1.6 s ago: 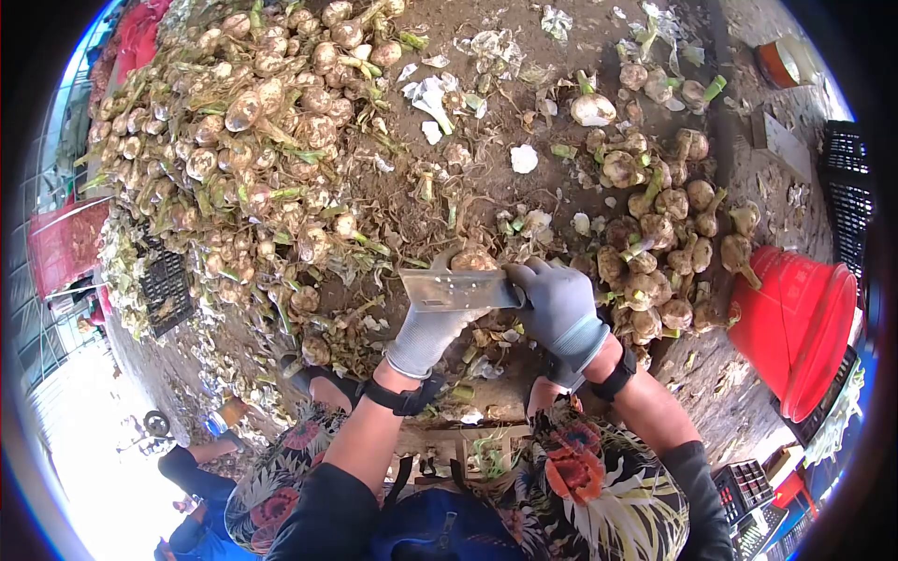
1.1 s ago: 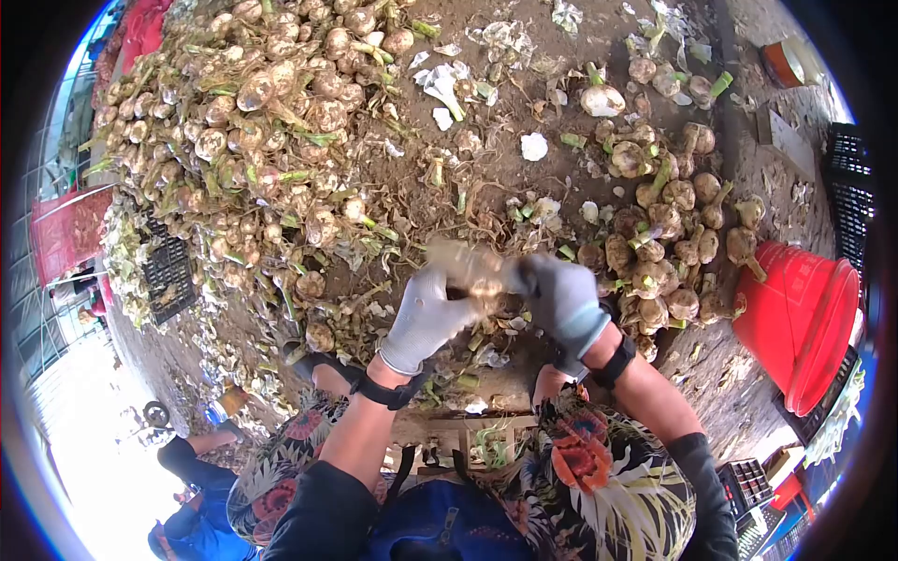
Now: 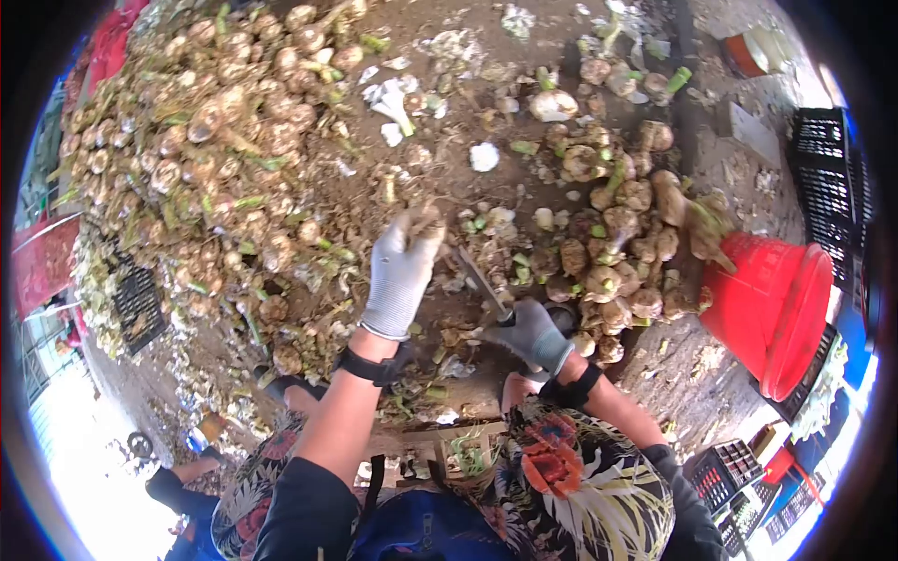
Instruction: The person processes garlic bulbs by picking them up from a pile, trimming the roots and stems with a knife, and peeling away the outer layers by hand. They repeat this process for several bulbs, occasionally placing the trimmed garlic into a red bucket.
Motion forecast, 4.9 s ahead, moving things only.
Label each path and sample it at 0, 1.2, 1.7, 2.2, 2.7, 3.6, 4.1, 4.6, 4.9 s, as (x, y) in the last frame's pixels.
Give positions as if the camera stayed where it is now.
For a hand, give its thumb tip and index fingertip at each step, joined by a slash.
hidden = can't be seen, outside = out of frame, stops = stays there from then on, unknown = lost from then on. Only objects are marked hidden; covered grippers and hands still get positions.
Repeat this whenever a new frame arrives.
cleaver knife: (481, 282) (492, 240) (469, 277) (491, 297) (503, 234) (408, 318) (449, 277) (450, 292) (515, 235)
garlic bulb: hidden (478, 250) (411, 299) (445, 270) (654, 148) hidden hidden hidden hidden
garlic bulb: hidden hidden hidden hidden (305, 223) (415, 292) (423, 322) (513, 348) hidden
left hand: (441, 224)/(438, 212) (467, 255)/(491, 250) (417, 301)/(415, 281) (475, 294)/(448, 240) (339, 239)/(323, 220) (427, 318)/(407, 276) (441, 346)/(419, 296) (517, 402)/(537, 371) (328, 243)/(298, 222)
right hand: (486, 330)/(495, 326) (518, 280)/(525, 250) (476, 322)/(489, 308) (479, 321)/(492, 315) (488, 278)/(492, 281) (458, 324)/(453, 301) (491, 303)/(494, 294) (478, 307)/(461, 311) (489, 289)/(490, 286)

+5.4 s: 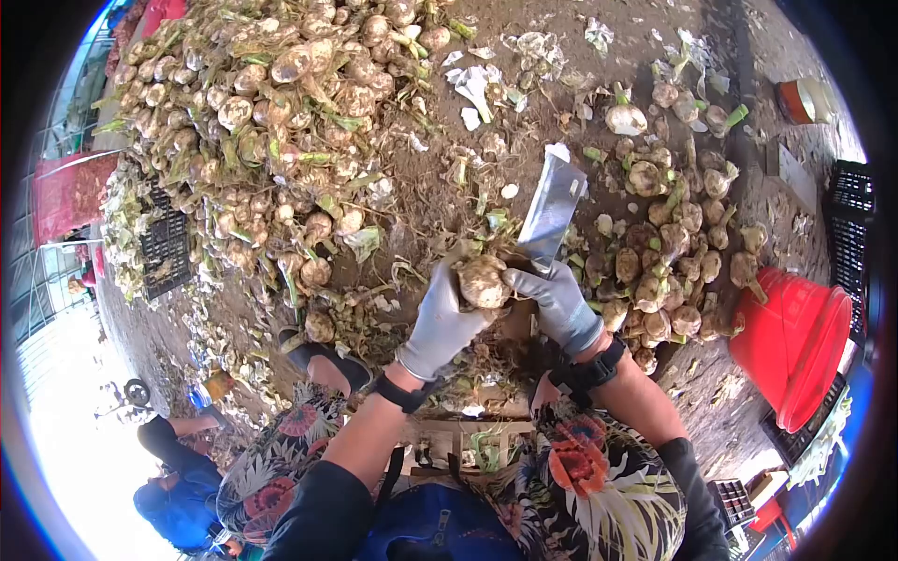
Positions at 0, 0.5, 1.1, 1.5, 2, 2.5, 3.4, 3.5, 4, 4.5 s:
cleaver knife: (550, 213) (459, 306) (555, 231) (494, 255) (504, 294) (600, 231) (518, 244) (504, 246) (443, 310) (454, 320)
garlic bulb: (483, 282) (473, 286) (497, 296) (452, 297) (458, 267) (709, 225) hidden hidden hidden hidden
garlic bulb: (319, 325) (319, 325) (319, 325) (319, 325) (319, 325) (319, 325) (330, 311) (359, 313) (457, 281) (461, 291)
left hand: (483, 293)/(464, 249) (467, 312)/(479, 294) (515, 328)/(496, 274) (438, 278)/(452, 271) (478, 272)/(471, 242) (535, 152)/(509, 126) (348, 327)/(320, 305) (375, 323)/(349, 296) (464, 320)/(437, 262) (480, 337)/(458, 275)
right hand: (508, 272)/(501, 259) (516, 319)/(516, 307) (527, 288)/(517, 293) (490, 306)/(488, 287) (506, 330)/(517, 326) (551, 265)/(552, 258) (498, 300)/(500, 299) (486, 307)/(486, 304) (501, 316)/(501, 304) (503, 311)/(504, 302)

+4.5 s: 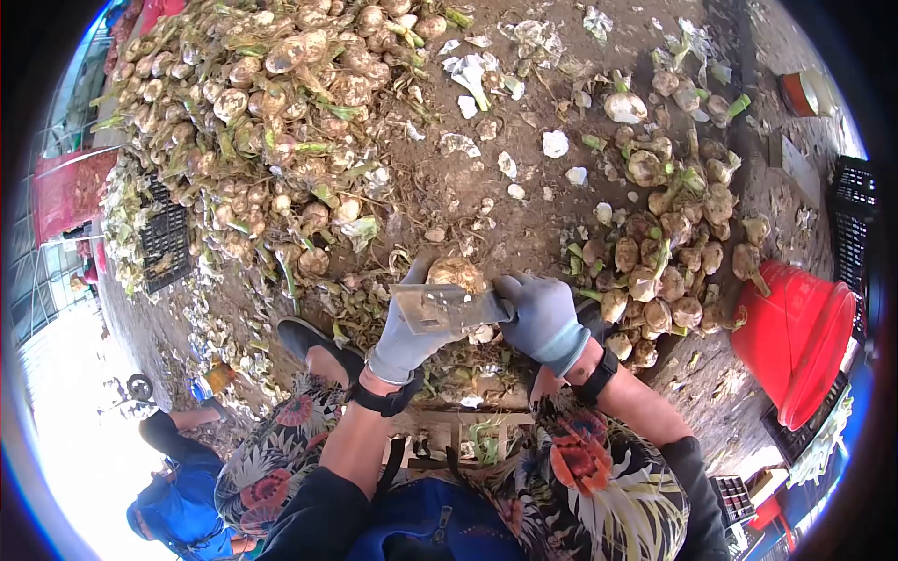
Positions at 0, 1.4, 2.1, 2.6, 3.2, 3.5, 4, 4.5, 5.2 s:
cleaver knife: (449, 309) (472, 257) (507, 229) (481, 259) (485, 282) (469, 300) (499, 256) (530, 300) (515, 199)
garlic bulb: (455, 279) (525, 271) hidden hidden hidden hidden hidden hidden hidden
garlic bulb: (313, 261) (313, 261) (372, 273) (461, 268) (474, 267) (472, 271) (478, 304) (597, 291) hidden
left hand: (475, 326)/(452, 262) (568, 314)/(568, 243) (398, 281)/(370, 268) (482, 290)/(454, 245) (489, 306)/(477, 269) (485, 311)/(466, 259) (494, 326)/(494, 290) (507, 276)/(501, 230) (475, 297)/(461, 248)
right hand: (499, 300)/(500, 291) (488, 313)/(492, 298) (483, 286)/(482, 278) (500, 288)/(507, 263) (526, 301)/(526, 285) (518, 305)/(517, 292) (519, 296)/(523, 277) (516, 317)/(519, 306) (478, 265)/(475, 253)

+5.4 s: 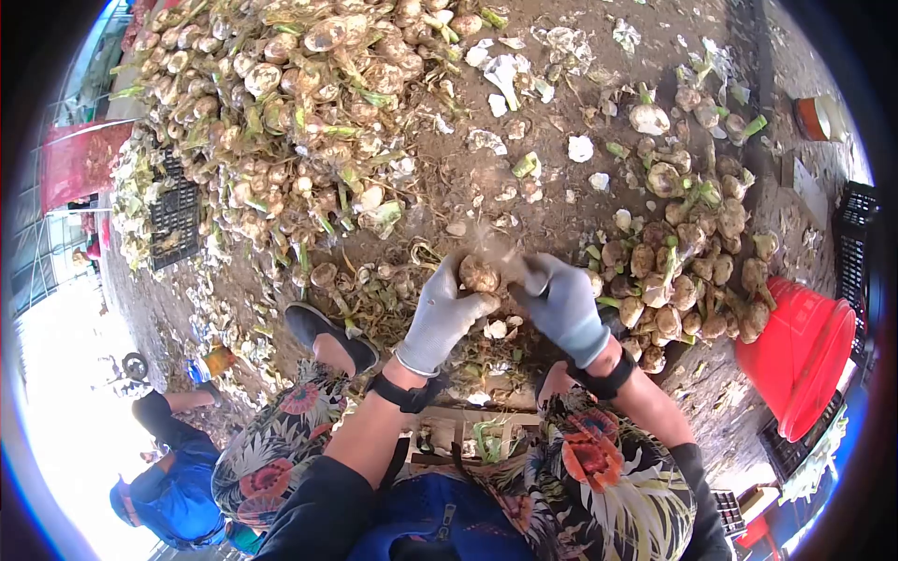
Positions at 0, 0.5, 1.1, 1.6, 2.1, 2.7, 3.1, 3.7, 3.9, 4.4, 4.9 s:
cleaver knife: (505, 257) (469, 285) (487, 265) (556, 244) (464, 263) (468, 284) (523, 244) (549, 246) (561, 238) (464, 263) (522, 241)
garlic bulb: (369, 198) (369, 198) (369, 198) (355, 188) (467, 242) (476, 262) (488, 296) hidden hidden hidden hidden
garlic bulb: hidden hidden hidden hidden (384, 190) (384, 190) (384, 190) (384, 190) (389, 193) (467, 241) (482, 282)
left hand: (490, 297)/(482, 258) (490, 304)/(488, 259) (484, 314)/(483, 318) (371, 211)/(373, 169) (486, 277)/(474, 233) (491, 305)/(467, 248) (499, 317)/(504, 295) (467, 216)/(436, 187) (399, 198)/(382, 195) (473, 267)/(475, 250) (496, 296)/(493, 268)
right hand: (517, 289)/(519, 265) (524, 300)/(525, 290) (507, 306)/(505, 287) (539, 296)/(541, 292) (510, 289)/(513, 272) (513, 299)/(513, 281) (524, 287)/(526, 269) (537, 295)/(541, 288) (542, 287)/(545, 282) (521, 285)/(522, 266) (529, 284)/(532, 270)

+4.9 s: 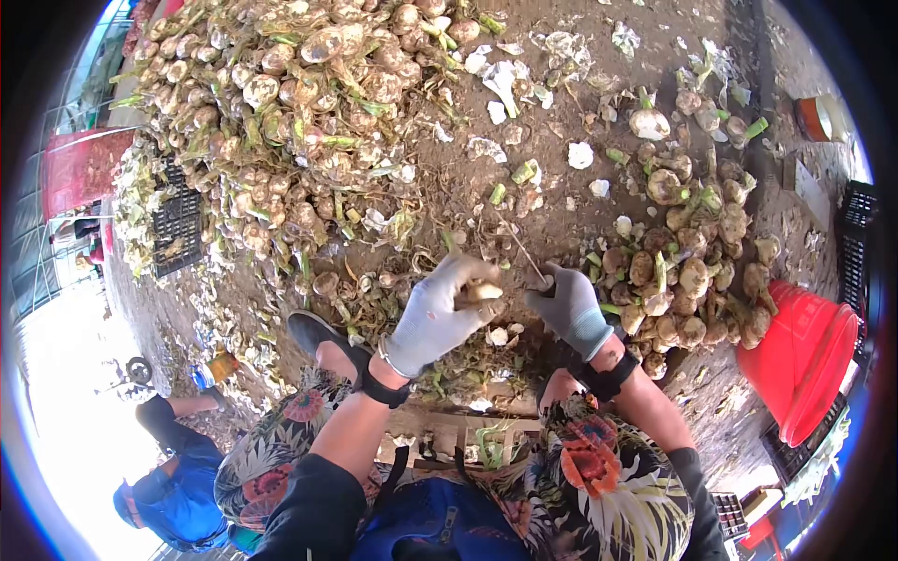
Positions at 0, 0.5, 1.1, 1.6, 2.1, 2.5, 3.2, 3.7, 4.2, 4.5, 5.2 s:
cleaver knife: (522, 250) (522, 234) (522, 210) (454, 312) (501, 251) (500, 279) (518, 278) (529, 277) (532, 265) (584, 220) (530, 237)
garlic bulb: (481, 292) (575, 281) (575, 281) (575, 281) (575, 281) (575, 281) (575, 281) (575, 281) (575, 281) hidden hidden
garlic bulb: hidden hidden (449, 283) (470, 277) (483, 322) (483, 318) (633, 294) hidden hidden hidden hidden
garlic bulb: hidden (304, 283) (304, 283) (304, 283) (304, 283) (304, 283) (304, 283) (304, 283) (281, 267) (315, 282) (487, 269)
left hand: (495, 308)/(492, 279) (502, 301)/(494, 272) (448, 300)/(446, 270) (474, 300)/(462, 261) (489, 356)/(498, 313) (480, 342)/(493, 340) (546, 293)/(554, 240) (370, 176)/(371, 179) (290, 265)/(277, 276) (320, 287)/(296, 284) (508, 297)/(487, 242)
right hand: (529, 293)/(532, 279) (518, 317)/(516, 316) (482, 277)/(478, 263) (513, 315)/(509, 299) (541, 294)/(538, 285) (516, 320)/(515, 306) (510, 326)/(512, 313) (520, 318)/(529, 307) (530, 301)/(539, 291) (557, 260)/(562, 250) (515, 289)/(522, 264)

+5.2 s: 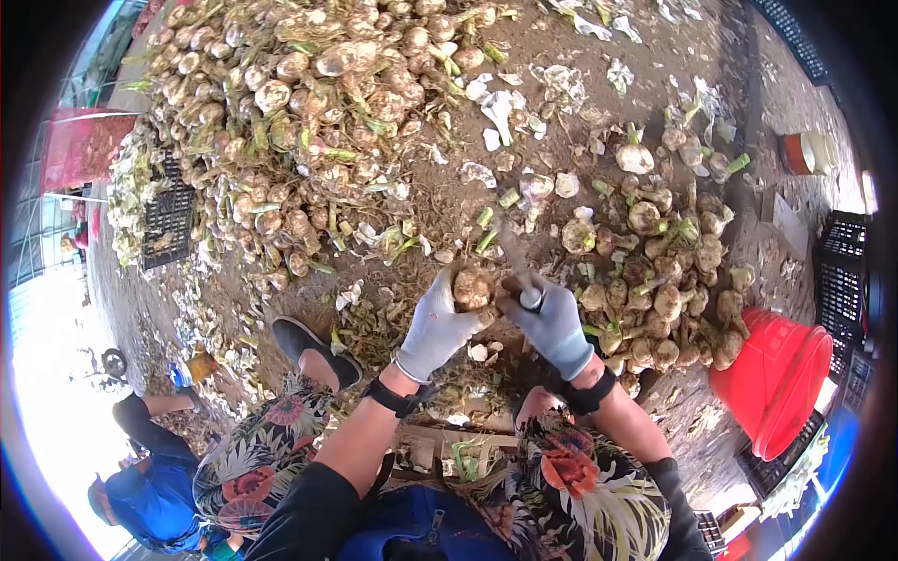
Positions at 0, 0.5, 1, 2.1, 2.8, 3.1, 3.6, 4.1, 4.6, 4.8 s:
cleaver knife: (516, 259) (467, 307) (471, 303) (551, 295) (526, 234) (544, 252) (574, 271) (592, 278) (610, 310) (649, 328)
garlic bulb: (473, 288) (481, 286) (474, 299) (618, 286) hidden hidden hidden hidden hidden hidden
left hand: (492, 314)/(475, 262) (489, 323)/(471, 271) (486, 331)/(476, 289) (592, 214)/(586, 174) (480, 295)/(494, 258) (389, 319)/(384, 297) (489, 377)/(491, 338) (339, 377)/(341, 350) unknown
right hand: (500, 307)/(507, 284) (511, 329)/(514, 314) (519, 331)/(521, 317) (527, 310)/(528, 297) (507, 273)/(512, 261) (520, 293)/(522, 287) (544, 312)/(546, 302) (563, 322)/(567, 313) (586, 368)/(590, 358) (619, 389)/(622, 375)

